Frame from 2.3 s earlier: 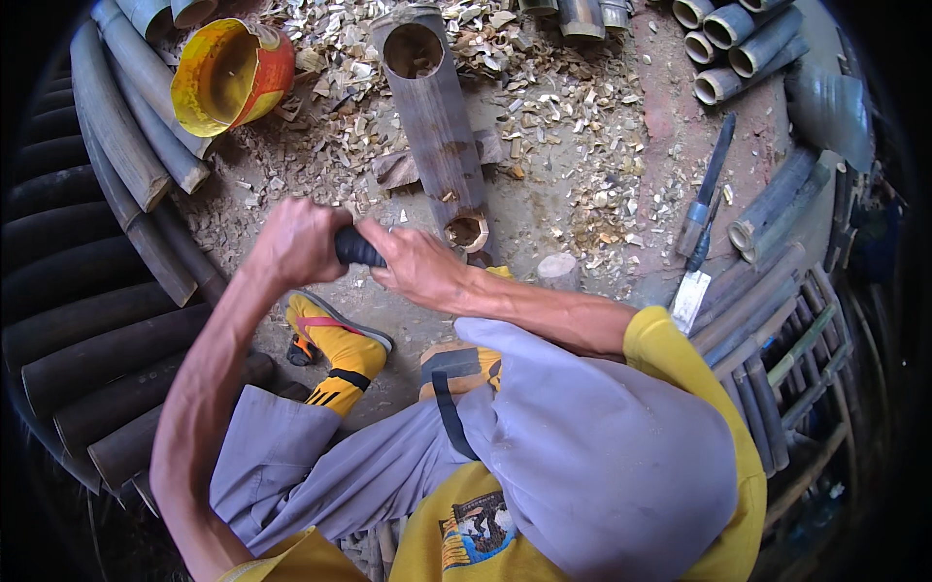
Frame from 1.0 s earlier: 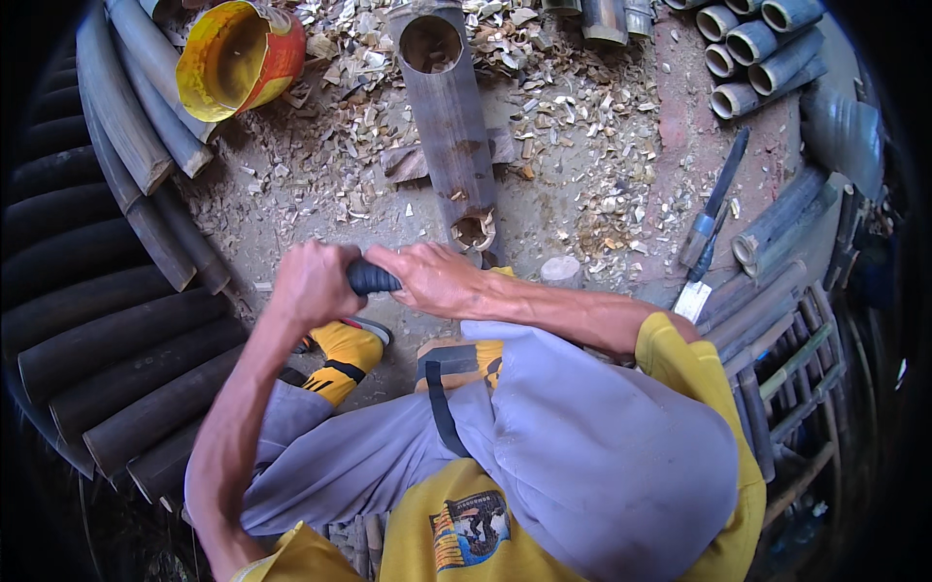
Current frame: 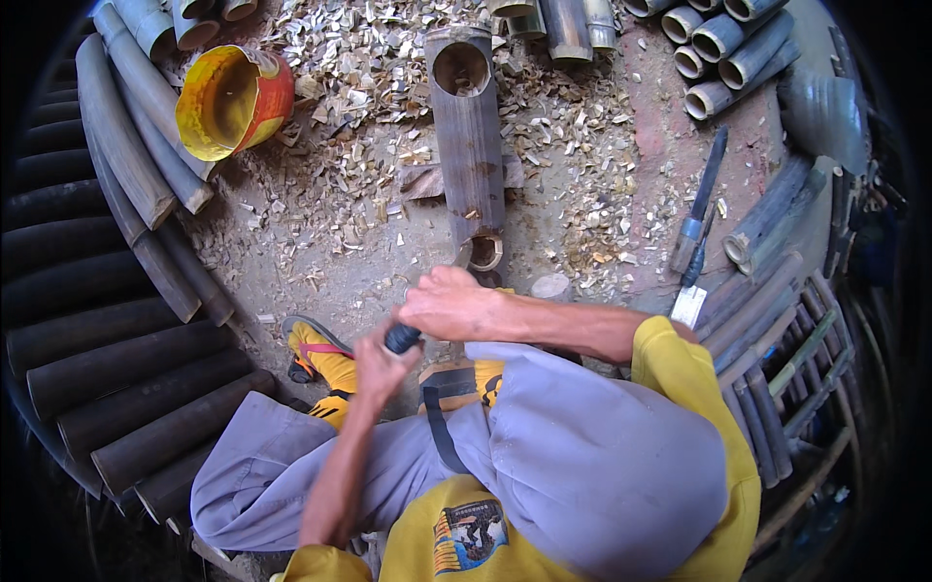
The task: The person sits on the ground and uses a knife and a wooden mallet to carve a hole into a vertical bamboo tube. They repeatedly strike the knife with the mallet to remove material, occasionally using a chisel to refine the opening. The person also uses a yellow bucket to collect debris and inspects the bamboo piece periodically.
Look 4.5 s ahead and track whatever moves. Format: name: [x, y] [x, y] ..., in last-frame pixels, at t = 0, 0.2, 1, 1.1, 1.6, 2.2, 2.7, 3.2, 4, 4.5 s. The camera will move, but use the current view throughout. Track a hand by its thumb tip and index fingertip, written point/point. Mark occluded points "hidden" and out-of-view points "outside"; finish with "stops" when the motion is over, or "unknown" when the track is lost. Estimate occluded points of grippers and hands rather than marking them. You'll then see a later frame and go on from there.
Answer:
curved knife with black wrapped handle: [422, 314] [399, 302] [466, 349] [446, 334] [414, 245] [398, 275] [402, 254] [474, 353] [445, 212] [545, 228]
left hand: [415, 344]/[404, 328] [384, 330]/[372, 315] [481, 370]/[465, 356] [451, 358]/[437, 343] [364, 242]/[366, 227] [369, 297]/[362, 275] [352, 244]/[360, 227] [490, 372]/[470, 361] [397, 197]/[392, 186] [549, 381]/[519, 308]
right hand: [425, 317]/[414, 311] [415, 301]/[398, 291] [472, 348]/[479, 346] [446, 331]/[455, 328] [415, 254]/[413, 226] [406, 288]/[386, 276] [401, 273]/[398, 236] [478, 351]/[476, 349] [438, 232]/[437, 187] [528, 297]/[536, 264]

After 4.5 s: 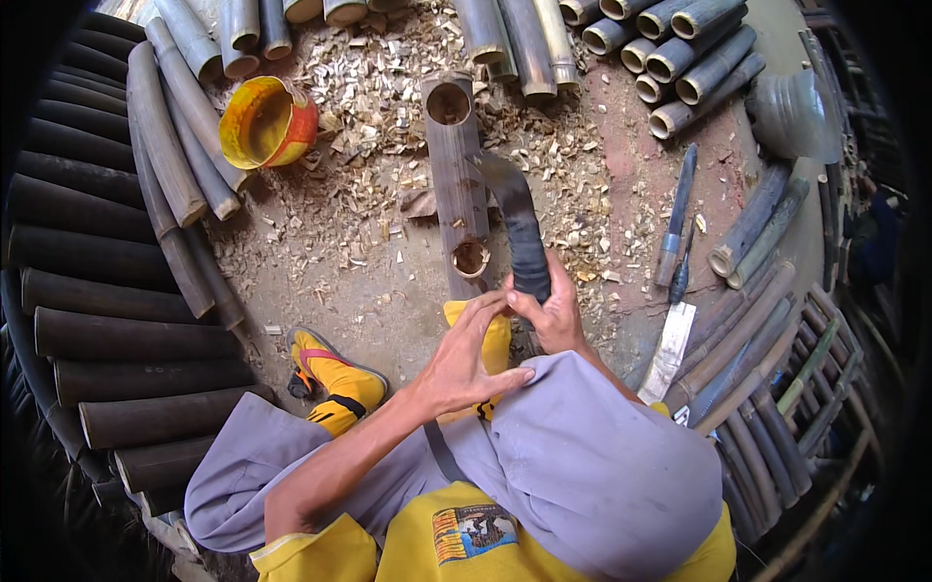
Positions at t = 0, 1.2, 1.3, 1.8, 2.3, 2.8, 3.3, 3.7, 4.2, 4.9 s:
curved knife with black wrapped handle: [523, 233] [530, 280] [517, 265] [312, 120] [393, 132] [537, 266] [522, 316] [534, 280] [501, 320] [516, 246]
left hand: [530, 370]/[501, 304] [504, 261]/[524, 268] [491, 257]/[511, 252] [455, 277]/[479, 251] [460, 282]/[474, 252] [521, 257]/[537, 245] [503, 300]/[511, 314] [521, 267]/[540, 266] [496, 311]/[501, 320] [498, 243]/[517, 230]
right hand: [510, 293]/[518, 267] [569, 301]/[566, 277] [562, 271]/[554, 254] [353, 153]/[317, 104] [423, 170]/[416, 138] [583, 243]/[559, 232] [536, 343]/[536, 324] [580, 272]/[568, 255] [521, 354]/[522, 338] [547, 226]/[540, 216]

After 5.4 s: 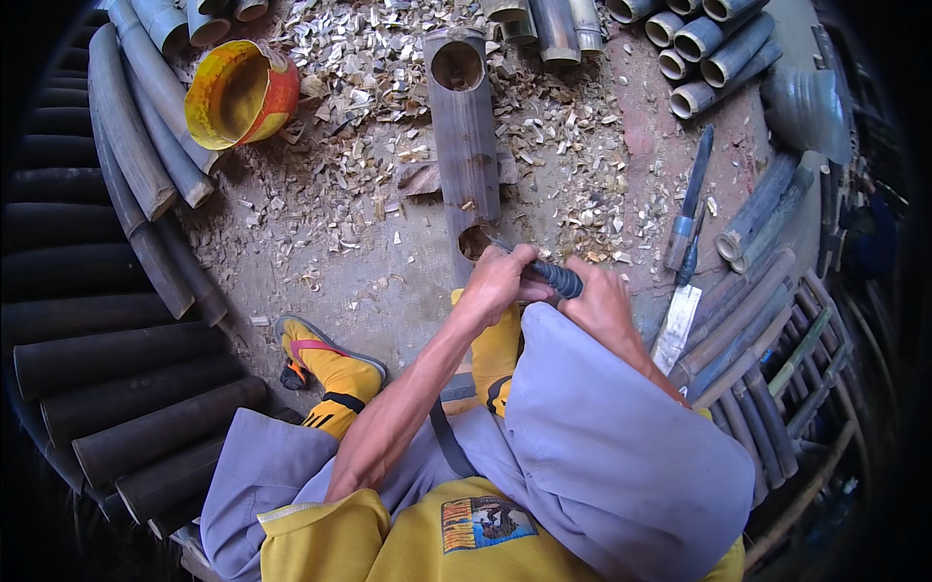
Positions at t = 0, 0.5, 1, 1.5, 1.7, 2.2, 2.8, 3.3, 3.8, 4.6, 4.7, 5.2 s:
curved knife with black wrapped handle: [542, 271] [532, 232] [487, 208] [425, 306] [395, 268] [408, 305] [398, 301] [394, 279] [394, 286] [394, 263] [414, 230] [389, 275]
left hand: [532, 248]/[541, 271] [502, 240]/[540, 227] [471, 309]/[459, 264] [421, 339]/[407, 316] [361, 288]/[364, 262] [393, 338]/[386, 311] [377, 327]/[378, 300] [352, 284]/[358, 270] [357, 300]/[363, 279] [353, 277]/[355, 257] [363, 226]/[372, 212] [368, 309]/[364, 284]
right hand: [571, 297]/[571, 280] [563, 237]/[560, 227] [490, 296]/[515, 239] [430, 310]/[416, 304] [413, 285]/[392, 255] [418, 300]/[395, 291] [413, 307]/[393, 286] [407, 295]/[390, 265] [412, 299]/[390, 274] [413, 267]/[386, 242] [424, 240]/[411, 204] [407, 281]/[389, 270]

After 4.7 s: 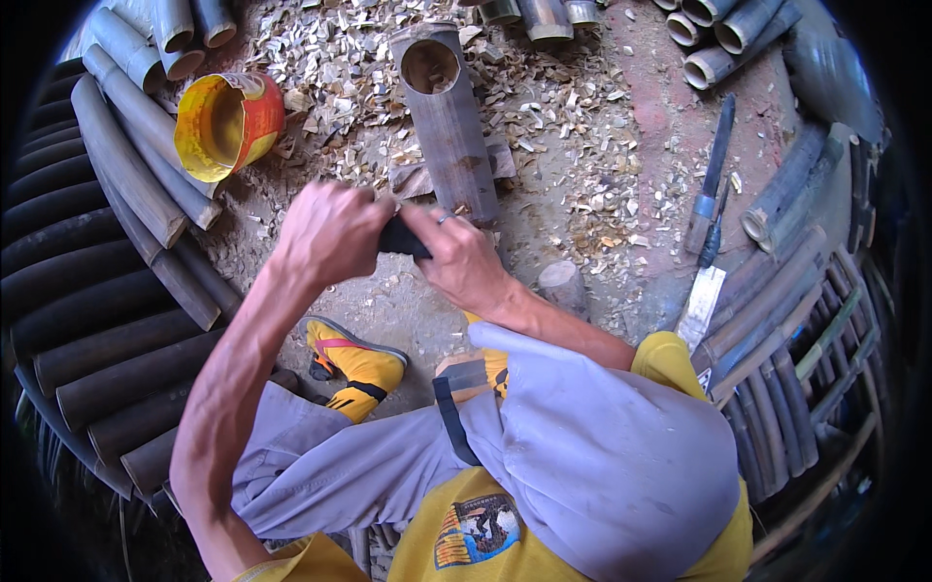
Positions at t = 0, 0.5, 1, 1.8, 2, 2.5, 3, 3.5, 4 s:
curved knife with black wrapped handle: [412, 237] [396, 278] [420, 235] [429, 298] [424, 240] [392, 269] [565, 233] [574, 240] [580, 234]
left hand: [362, 238]/[370, 223] [378, 311]/[373, 286] [360, 235]/[365, 221] [418, 332]/[407, 307] [375, 245]/[381, 227] [417, 322]/[399, 312] [491, 305]/[476, 273] [417, 168]/[410, 126] [395, 182]/[405, 155]
right hand: [424, 246]/[405, 213] [413, 284]/[395, 274] [419, 253]/[403, 215] [435, 306]/[419, 300] [425, 248]/[415, 216] [449, 326]/[449, 252] [526, 290]/[539, 268] [543, 290]/[556, 272] [547, 283]/[559, 271]

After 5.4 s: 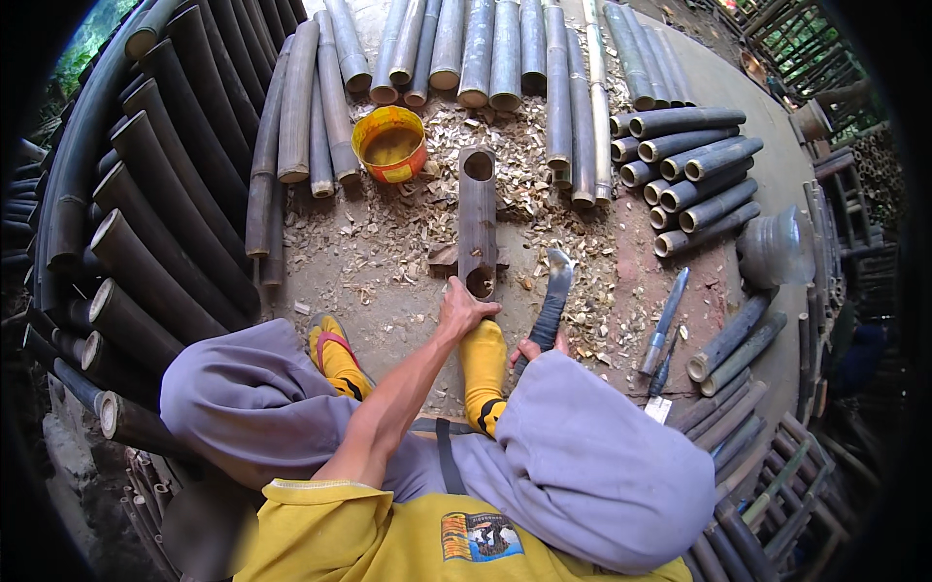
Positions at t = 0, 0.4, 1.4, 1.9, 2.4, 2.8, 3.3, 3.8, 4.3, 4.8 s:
curved knife with black wrapped handle: [553, 304] [534, 295] [386, 150] [433, 169] [535, 307] [527, 327] [530, 306] [514, 336] [519, 305] [481, 345]
left hand: [497, 307]/[458, 285] [498, 308]/[458, 289] [476, 307]/[460, 301] [474, 307]/[462, 303] [473, 309]/[467, 306] [528, 313]/[533, 332] [520, 295]/[539, 297] [507, 317]/[519, 334] [515, 288]/[532, 294] [490, 325]/[494, 344]
right hand: [520, 340]/[533, 333] [507, 336]/[519, 325] [393, 157]/[396, 152] [444, 202]/[447, 166] [532, 339]/[539, 303] [533, 352]/[531, 308] [553, 304]/[526, 292] [528, 352]/[506, 321] [551, 302]/[525, 289] [484, 364]/[481, 343]

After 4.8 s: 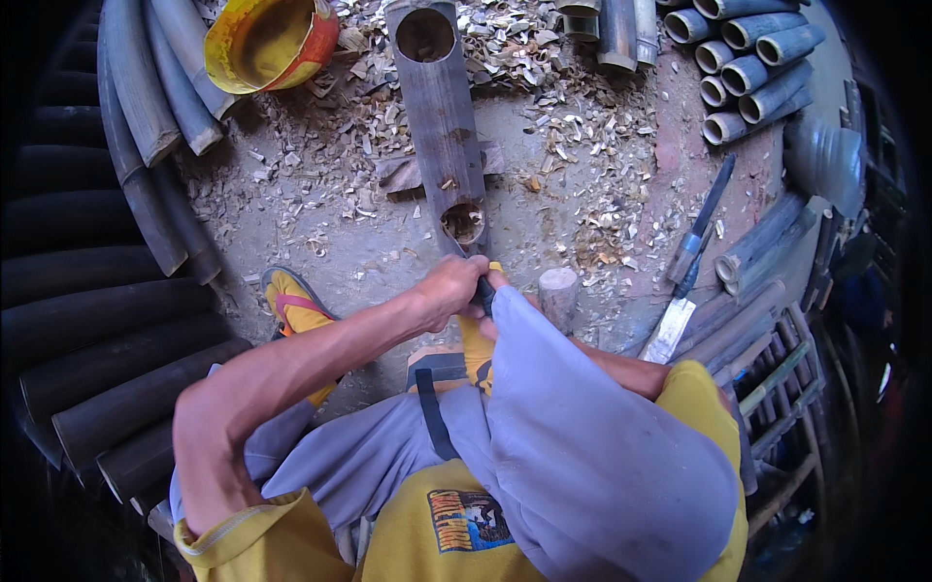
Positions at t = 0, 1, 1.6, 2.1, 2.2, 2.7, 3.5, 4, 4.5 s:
curved knife with black wrapped handle: [482, 288] [529, 224] [514, 209] [375, 238] [368, 222] [431, 319] [448, 329] [396, 207] [371, 245]
left hand: [489, 259]/[498, 284] [510, 211]/[530, 205] [531, 269]/[533, 237] [331, 250]/[335, 221] [327, 223]/[336, 198] [419, 339]/[406, 317] [457, 333]/[437, 319] [353, 196]/[357, 182] [347, 270]/[344, 248]
right hand: [488, 317]/[481, 282] [547, 225]/[531, 199] [521, 267]/[521, 230] [375, 261]/[368, 217] [371, 246]/[370, 205] [423, 312]/[402, 301] [451, 327]/[441, 324] [405, 219]/[396, 175] [389, 256]/[362, 241]

